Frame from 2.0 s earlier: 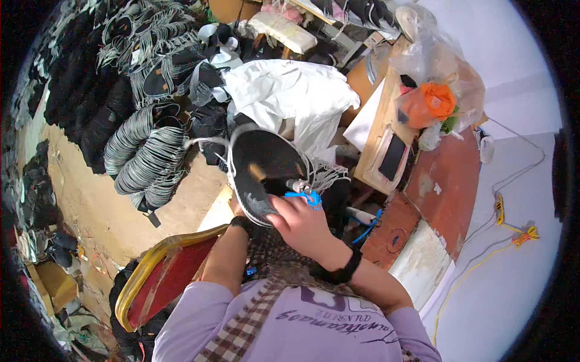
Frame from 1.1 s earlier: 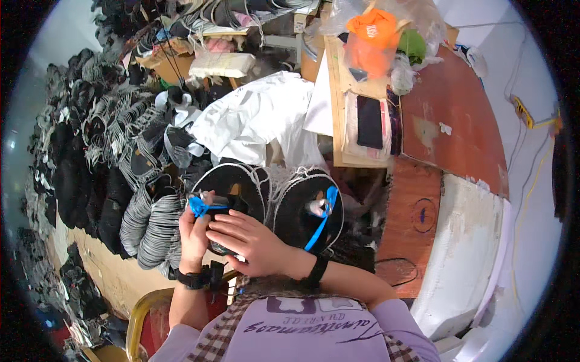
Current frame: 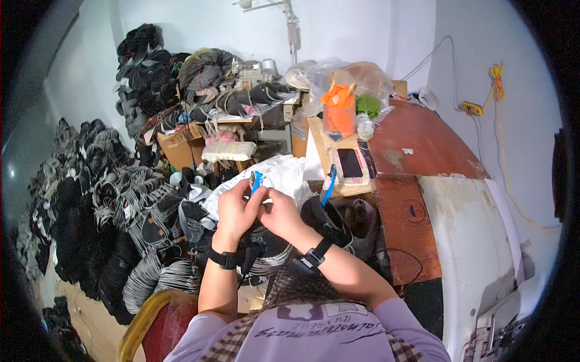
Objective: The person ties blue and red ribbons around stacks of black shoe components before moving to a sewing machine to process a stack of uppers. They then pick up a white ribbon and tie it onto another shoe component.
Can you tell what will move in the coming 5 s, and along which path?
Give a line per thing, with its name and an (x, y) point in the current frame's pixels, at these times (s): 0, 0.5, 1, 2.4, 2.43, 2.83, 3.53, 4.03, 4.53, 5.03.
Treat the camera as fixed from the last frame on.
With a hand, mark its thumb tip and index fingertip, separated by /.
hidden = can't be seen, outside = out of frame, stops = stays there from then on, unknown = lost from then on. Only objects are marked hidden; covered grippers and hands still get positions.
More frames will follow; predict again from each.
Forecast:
blue ribbon: (256, 181) (258, 176) (256, 205) (259, 176) (261, 171) (256, 170) (252, 182) (222, 166) (286, 178) (290, 169)
blue ribbon: (330, 185) (330, 185) (330, 185) (337, 177) (332, 183) (329, 200) (313, 197) (306, 173) (319, 180) (314, 182)
left hand: (265, 189)/(255, 190) (264, 185)/(254, 184) (254, 228)/(246, 235) (273, 184)/(267, 185) (272, 184)/(266, 185) (240, 171)/(241, 174) (238, 175)/(244, 171) (205, 149)/(205, 135) (273, 165)/(282, 155) (286, 206)/(293, 180)
right hand: (258, 204)/(262, 191) (257, 195)/(263, 191) (256, 192)/(260, 192) (325, 199)/(337, 206) (321, 210)/(333, 217) (337, 198)/(341, 193) (317, 201)/(315, 198) (304, 178)/(299, 178) (297, 190)/(293, 187) (297, 180)/(293, 172)

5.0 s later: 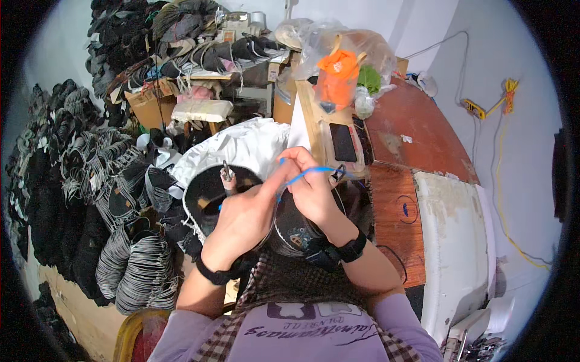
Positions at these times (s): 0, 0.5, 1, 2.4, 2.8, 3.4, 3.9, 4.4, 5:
blue ribbon: (282, 162) (293, 193) hidden (249, 157) (247, 166) (250, 175) (242, 181) (244, 182) (251, 180)
blue ribbon: (308, 172) (325, 200) (312, 223) (253, 197) (297, 172) (282, 211) (309, 155) (259, 127) (296, 149)
left hand: (271, 203)/(283, 171) (269, 193)/(282, 182) (249, 202)/(250, 197) (255, 162)/(267, 162) (243, 145)/(241, 157) (252, 136)/(240, 140) (269, 146)/(243, 148) (269, 122)/(246, 139) (249, 174)/(249, 173)
right hand: (286, 167)/(281, 158) (285, 207)/(281, 205) (284, 199)/(281, 199) (269, 166)/(267, 163) (291, 197)/(283, 202) (294, 241)/(290, 253) (312, 184)/(308, 196) (268, 172)/(266, 174) (271, 169)/(268, 172)

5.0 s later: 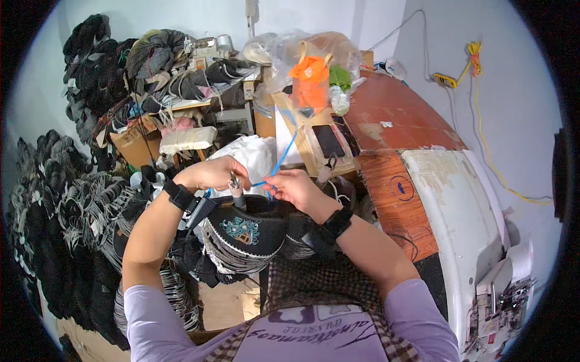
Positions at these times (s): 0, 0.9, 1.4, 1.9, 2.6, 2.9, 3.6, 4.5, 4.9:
stack of black shoe uppers with white edging: (243, 235) (243, 235) (243, 235) (243, 235) (243, 235) (243, 235) (253, 266) (174, 79) (41, 276)
stack of black shoe uppers with white edging: (301, 233) (301, 233) (301, 233) (301, 233) (301, 233) (301, 233) (332, 226) (346, 30) hidden
blue ribbon: (254, 186) (251, 198) (266, 187) (267, 189) (254, 195) (264, 206) (264, 206) hidden hidden
blue ribbon: (286, 154) (291, 212) (280, 151) (280, 196) (276, 207) (289, 204) (289, 204) hidden hidden
left hand: (248, 187)/(247, 187) (265, 186)/(264, 189) (261, 177)/(267, 174) (256, 195)/(255, 196) (250, 190)/(252, 192) (212, 196)/(217, 194) (191, 277)/(195, 274) (231, 226)/(233, 201) (131, 229)/(126, 213)
right hand: (267, 178)/(264, 182) (274, 185)/(280, 183) (275, 169)/(275, 175) (267, 184)/(267, 188) (276, 199)/(276, 193) (305, 203)/(302, 197) (378, 273)/(372, 269) (400, 151)/(380, 135) (136, 58)/(123, 53)

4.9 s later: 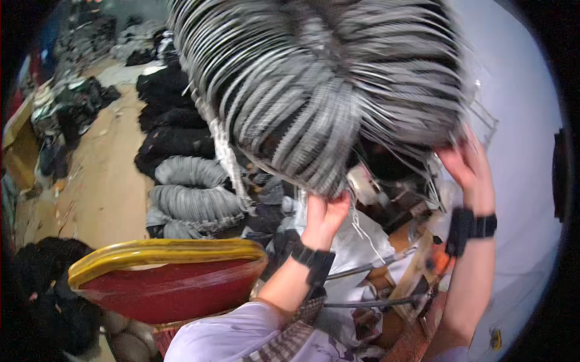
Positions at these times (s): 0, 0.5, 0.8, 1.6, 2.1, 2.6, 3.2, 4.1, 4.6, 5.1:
stack of black shoe uppers with white edging: (272, 91) (174, 170) stops
stack of black shoe uppers with white edging: (399, 68) (182, 139) stops
left hand: (319, 176)/(332, 169) (325, 261)/(327, 263) (341, 287)/(340, 292) outside/(381, 361) outside outside unknown
right hand: (454, 146)/(447, 128) (437, 237)/(437, 209) (479, 334)/(483, 309) outside unknown

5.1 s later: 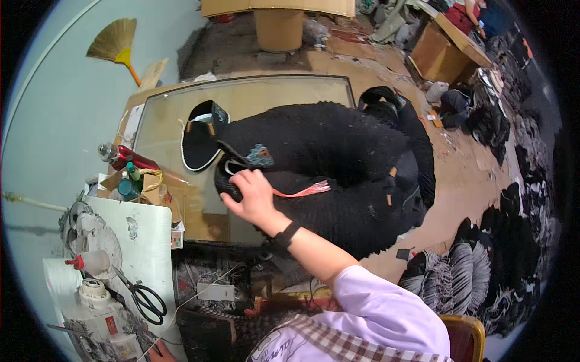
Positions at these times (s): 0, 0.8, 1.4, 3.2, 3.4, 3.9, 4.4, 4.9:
bundle of black shoe uppers: (326, 176) (325, 184) (293, 179) (268, 164) stops
red ribbon: (304, 191) (304, 191) (304, 191) (247, 165) stops
white ribbon: (232, 167) (232, 167) (232, 167) (183, 178) (183, 178) (185, 177) (188, 175) (190, 174)
left hand: (160, 342)/(156, 345) (236, 210)/(222, 195) (213, 206)/(200, 202) (190, 193)/(183, 194) (192, 192)/(188, 192) (190, 192)/(187, 187) (191, 188)/(185, 184) (187, 189)/(176, 188)
right hand: (228, 194)/(234, 182) (250, 194)/(251, 185) (208, 165)/(209, 178) (212, 151)/(195, 170) (212, 152)/(195, 170) (209, 157)/(196, 172) (209, 159)/(199, 175) (206, 159)/(199, 177)

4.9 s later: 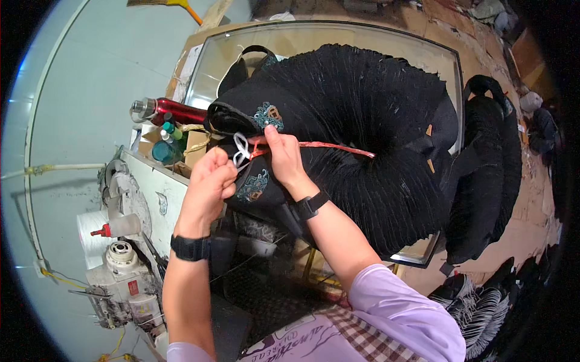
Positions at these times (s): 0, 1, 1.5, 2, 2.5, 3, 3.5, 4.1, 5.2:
bundle of black shoe uppers: (349, 149) (349, 149) (349, 149) (338, 153) (336, 158) (336, 158) (336, 158) hidden hidden
red ribbon: (322, 145) (332, 142) (277, 153) (225, 164) (224, 160) hidden (356, 241) outside outside
white ribbon: (241, 151) (249, 128) (241, 179) (235, 219) (248, 192) (516, 180) (394, 292) hidden hidden
left hand: (235, 169)/(221, 168) (264, 201)/(246, 180) (255, 186)/(238, 171) (250, 187)/(230, 167) (282, 230)/(272, 209) (315, 233)/(318, 228) (299, 347)/(300, 326) outside outside
right hand: (269, 127)/(258, 144) (263, 125)/(253, 121) (176, 241)/(148, 165) (417, 198)/(434, 183) (409, 155)/(416, 153) unknown

